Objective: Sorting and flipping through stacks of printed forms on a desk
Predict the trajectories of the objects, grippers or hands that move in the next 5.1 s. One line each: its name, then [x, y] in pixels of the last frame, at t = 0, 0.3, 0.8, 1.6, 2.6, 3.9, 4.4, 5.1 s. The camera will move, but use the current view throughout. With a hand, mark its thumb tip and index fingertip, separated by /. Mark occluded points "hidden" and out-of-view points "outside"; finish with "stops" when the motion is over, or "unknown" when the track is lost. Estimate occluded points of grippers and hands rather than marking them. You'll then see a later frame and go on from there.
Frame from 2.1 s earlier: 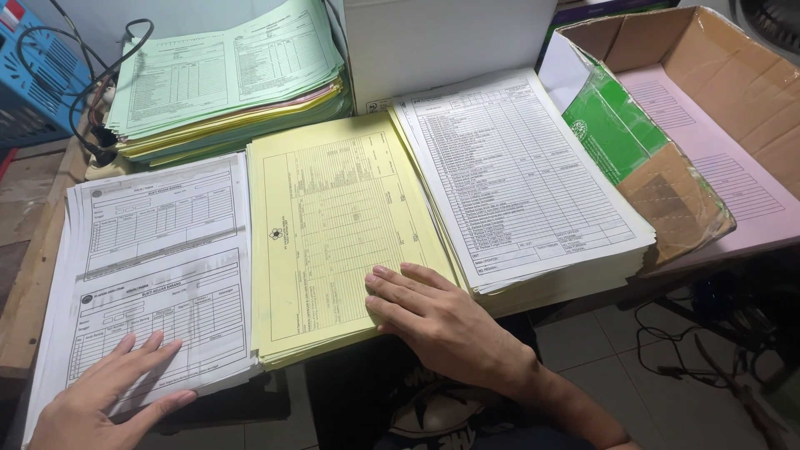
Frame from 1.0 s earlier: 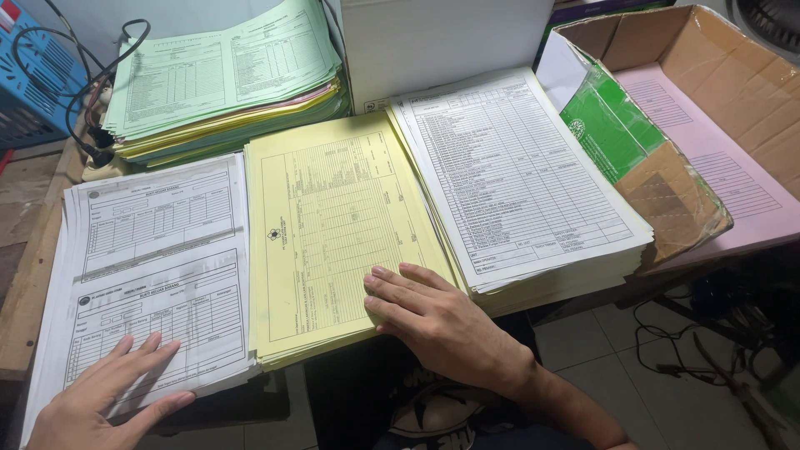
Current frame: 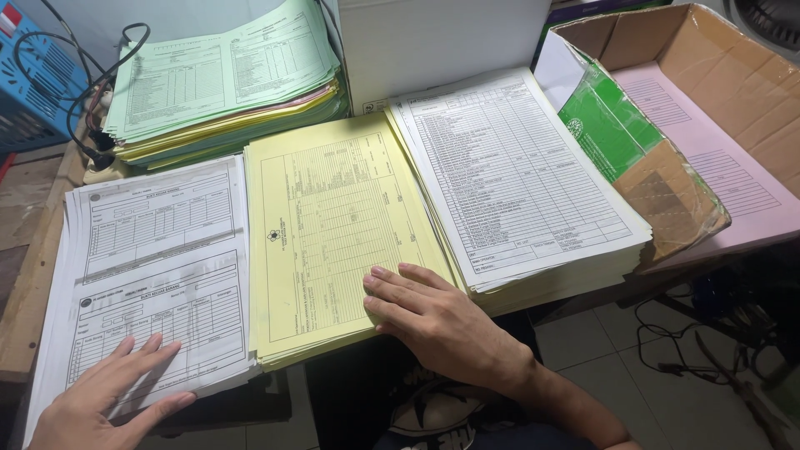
left hand: [186, 404]/[179, 345] [187, 403]/[179, 345] [187, 403]/[180, 346] [300, 378]/[277, 308] [318, 361]/[307, 312] [312, 365]/[298, 308] [307, 372]/[289, 309] [187, 404]/[191, 350]
right hand: [376, 324]/[365, 307] [376, 325]/[365, 307] [376, 324]/[366, 307] [375, 325]/[364, 306] [378, 324]/[366, 306] [362, 326]/[352, 310] [369, 339]/[355, 316] [569, 274]/[556, 231]

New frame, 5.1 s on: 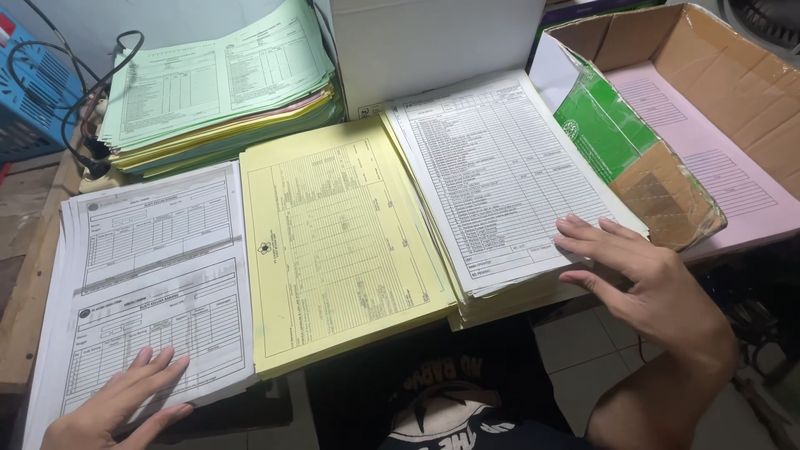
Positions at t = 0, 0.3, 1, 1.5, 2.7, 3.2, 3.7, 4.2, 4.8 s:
white printed checklist form: [502, 175] [502, 174] [505, 177] [503, 173] [292, 254] [182, 266] [171, 285] stops
left hand: [185, 414]/[188, 359] [184, 412]/[188, 360] [181, 415]/[185, 360] [183, 405]/[191, 375] [289, 352]/[301, 329] [151, 368]/[180, 338] [211, 406]/[190, 355] [207, 403]/[191, 347] [195, 406]/[192, 351]
right hand: [567, 279]/[553, 236] [590, 259]/[564, 240] [591, 256]/[584, 242] [593, 250]/[580, 235] [478, 312]/[475, 294] [571, 252]/[569, 225] stops

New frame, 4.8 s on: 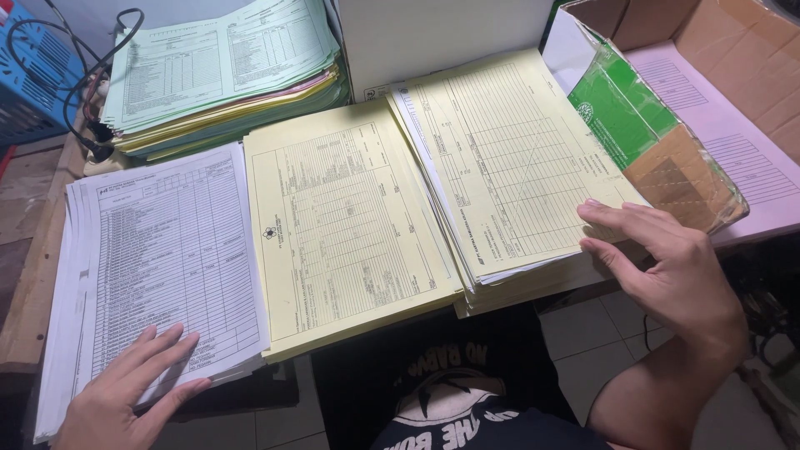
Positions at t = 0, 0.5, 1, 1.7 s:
yellow form with ruled table: [522, 155] [522, 155] [520, 162] [440, 181]
left hand: [200, 392]/[196, 338] [193, 394]/[193, 338] [182, 401]/[181, 346] [188, 397]/[185, 343]
right hand: [585, 247]/[582, 211] [580, 257]/[576, 216] [605, 237]/[596, 232] [489, 258]/[466, 255]

